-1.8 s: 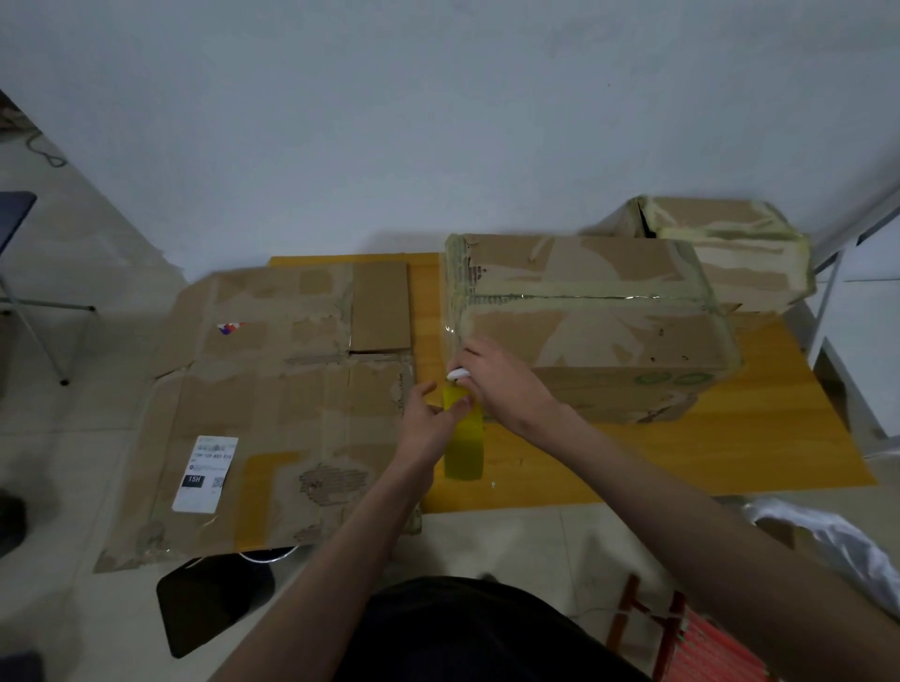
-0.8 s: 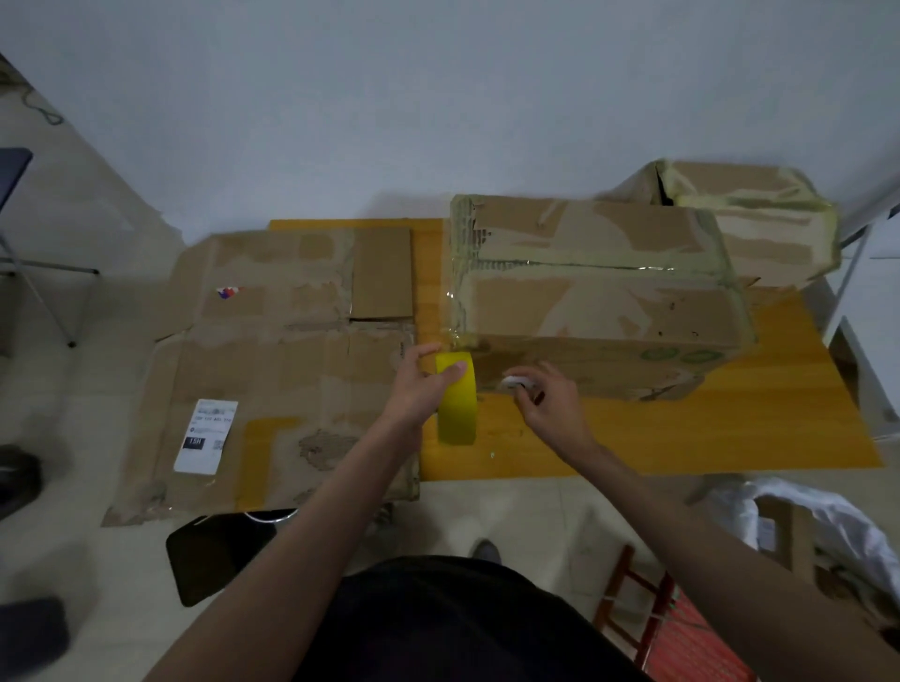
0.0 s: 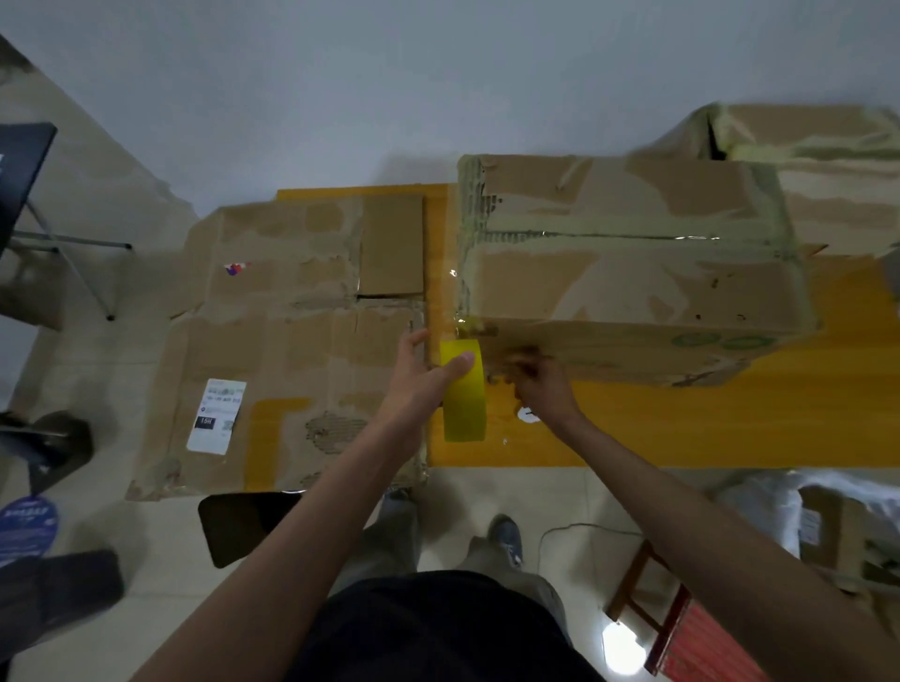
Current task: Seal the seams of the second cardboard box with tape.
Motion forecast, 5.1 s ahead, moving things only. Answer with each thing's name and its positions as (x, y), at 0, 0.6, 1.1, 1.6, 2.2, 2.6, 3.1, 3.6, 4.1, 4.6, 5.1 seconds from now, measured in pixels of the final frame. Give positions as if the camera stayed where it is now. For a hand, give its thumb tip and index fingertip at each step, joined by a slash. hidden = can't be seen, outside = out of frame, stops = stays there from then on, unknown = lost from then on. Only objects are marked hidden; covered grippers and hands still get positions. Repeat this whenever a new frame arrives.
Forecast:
yellow tape roll: (463, 389) (457, 391) (450, 385) (469, 394) (457, 392) (442, 390) (478, 400) (539, 431) (565, 444) (601, 444) (673, 457)
left hand: (470, 355)/(437, 330) (471, 354)/(429, 328) (470, 345)/(433, 326) (478, 346)/(449, 340) (476, 340)/(443, 335) (474, 333)/(450, 338) (496, 384)/(482, 343) (530, 379)/(528, 375) (543, 360)/(540, 374) (579, 359)/(576, 362) (638, 412)/(632, 407)
right hand: (514, 367)/(502, 369) (448, 342)/(447, 340) (445, 336)/(455, 333) (457, 337)/(471, 345) (455, 337)/(461, 343) (464, 342)/(464, 343) (509, 366)/(498, 350) (535, 402)/(555, 356) (549, 394)/(565, 365) (594, 404)/(610, 414) (664, 440)/(682, 445)

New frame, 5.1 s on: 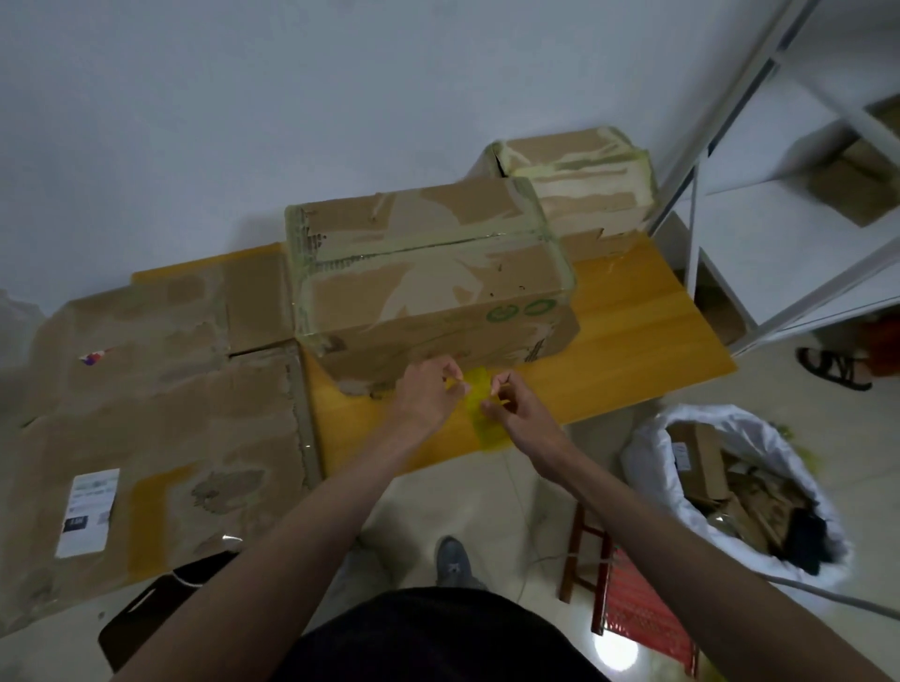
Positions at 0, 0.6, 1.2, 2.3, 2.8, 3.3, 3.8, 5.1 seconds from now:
yellow tape roll: (485, 408) (578, 371) (586, 369) (567, 365) stops
left hand: (466, 384)/(462, 382) (537, 364)/(519, 358) (497, 369)/(478, 359) (318, 325)/(290, 289) (306, 316)/(282, 287) (299, 254)/(282, 232) (299, 207)/(301, 217) (311, 303)/(283, 299)
right hand: (485, 399)/(495, 398) (578, 374)/(584, 362) (576, 393)/(555, 357) (326, 320)/(305, 289) (318, 281)/(296, 264) (330, 248)/(293, 218) (304, 203)/(290, 203) (297, 196)/(296, 200)

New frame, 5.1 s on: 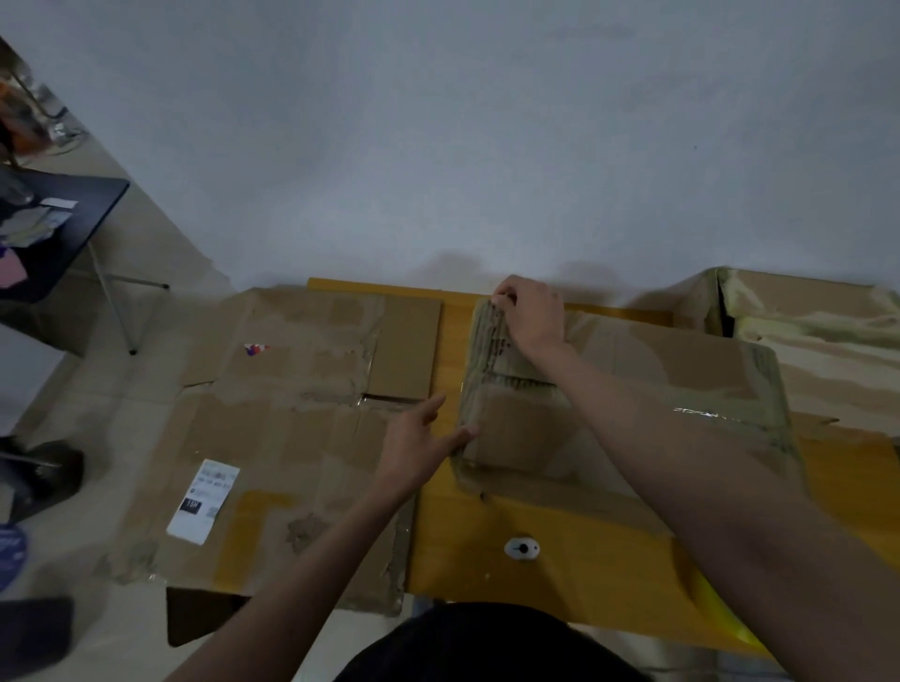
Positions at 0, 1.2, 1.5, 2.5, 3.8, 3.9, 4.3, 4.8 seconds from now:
cardboard box with green logos: (626, 418) (626, 418) (626, 418) (600, 421) (567, 410) (560, 409) (556, 400) (552, 388)
left hand: (478, 427)/(445, 396) (482, 476)/(477, 431) (475, 467)/(469, 446) (471, 362)/(443, 351) (433, 405)/(411, 413) (438, 426)/(409, 425) (473, 350)/(442, 320) (485, 310)/(440, 278)
right hand: (497, 292)/(494, 295) (503, 387)/(498, 368) (543, 409)/(538, 388) (773, 399)/(782, 396) (708, 445)/(712, 445) (680, 461)/(694, 458) (659, 372)/(690, 343) (642, 323)/(670, 303)

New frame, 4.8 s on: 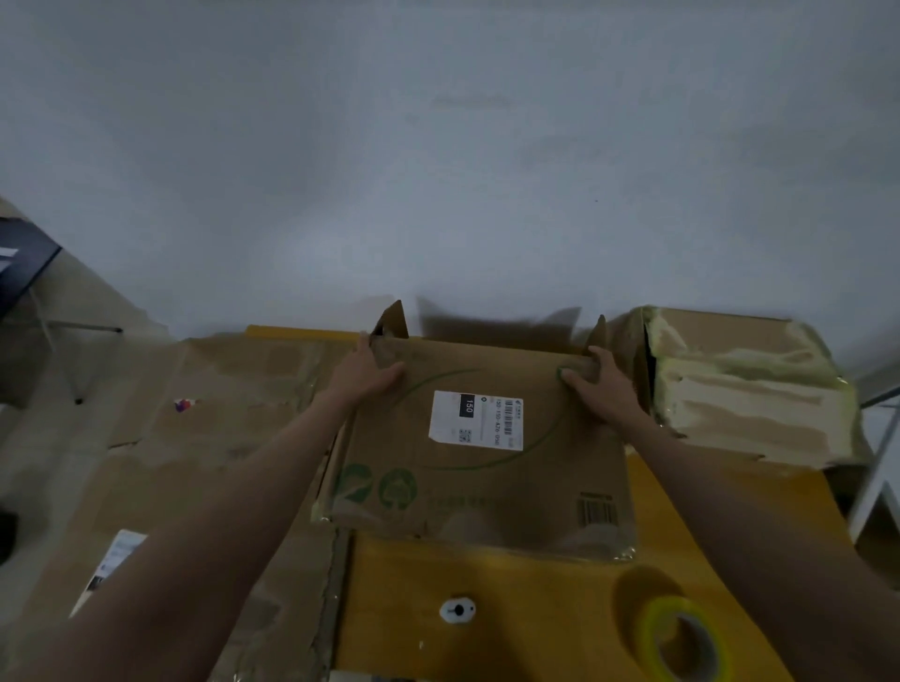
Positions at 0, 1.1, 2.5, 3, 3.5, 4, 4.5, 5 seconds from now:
cardboard box with green logos: (478, 439) (497, 512) (495, 481) (499, 484) (500, 485) (500, 469) (479, 483) (483, 480)
left hand: (405, 363)/(361, 330) (368, 452)/(332, 418) (367, 411)/(364, 404) (381, 429)/(374, 446) (393, 498)/(395, 377) (421, 407)/(436, 324) (431, 458)/(437, 325) (417, 430)/(426, 314)
right hand: (562, 370)/(592, 347) (609, 504)/(685, 450) (660, 456)/(645, 444) (676, 442)/(653, 445) (624, 514)/(675, 433) (683, 469)/(752, 436) (602, 530)/(594, 436) (564, 458)/(562, 360)

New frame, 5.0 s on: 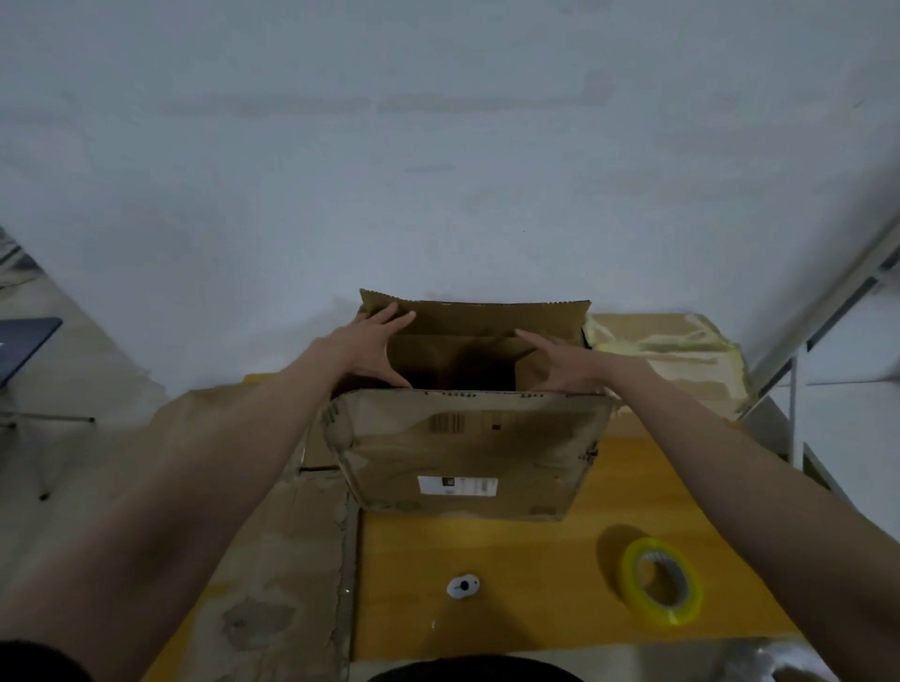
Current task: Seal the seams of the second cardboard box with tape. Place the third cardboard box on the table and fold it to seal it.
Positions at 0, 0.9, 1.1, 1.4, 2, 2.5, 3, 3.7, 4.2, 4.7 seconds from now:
cardboard box with green logos: (468, 415) (467, 421) (467, 422) (469, 421) (476, 421) (505, 396) (546, 400) (564, 394) stops
left hand: (414, 390)/(411, 311) (424, 392)/(400, 367) (416, 402)/(425, 323) (427, 423)/(414, 374) (421, 441)/(430, 369) (520, 419)/(468, 373) (543, 410)/(509, 367) (335, 402)/(312, 374) (196, 474)/(182, 444) (156, 524)/(153, 495)
right hand: (526, 396)/(514, 329) (514, 324)/(521, 302) (506, 333)/(519, 331) (495, 432)/(502, 385) (582, 427)/(576, 385) (588, 397)/(611, 370) (594, 424)/(628, 387) (401, 383)/(400, 352) (285, 438)/(296, 405) (282, 488)/(300, 458)

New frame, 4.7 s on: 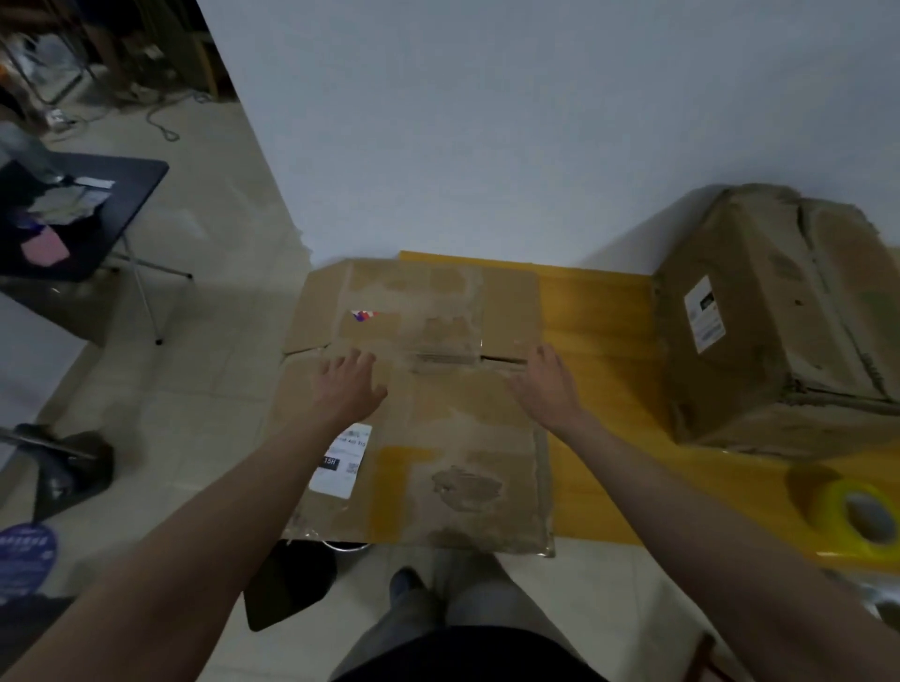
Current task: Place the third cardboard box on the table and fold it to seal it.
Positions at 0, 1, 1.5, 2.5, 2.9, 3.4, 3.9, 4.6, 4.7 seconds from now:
cardboard box with colorful sticker: (412, 401) (422, 395) (420, 394) (483, 266) (606, 258) (686, 295) (644, 293) (631, 291) (627, 289)
left hand: (385, 387)/(372, 359) (441, 384)/(427, 357) (542, 393)/(501, 342) (432, 118)/(411, 53) outside (526, 7)/outside (480, 85)/(465, 39) (611, 136)/(607, 126) (608, 146)/(608, 124)
right hand: (512, 373)/(522, 346) (513, 358)/(515, 360) (509, 329)/(510, 344) (621, 235)/(623, 207) outside outside outside (816, 202)/(785, 163) (811, 200)/(780, 169)

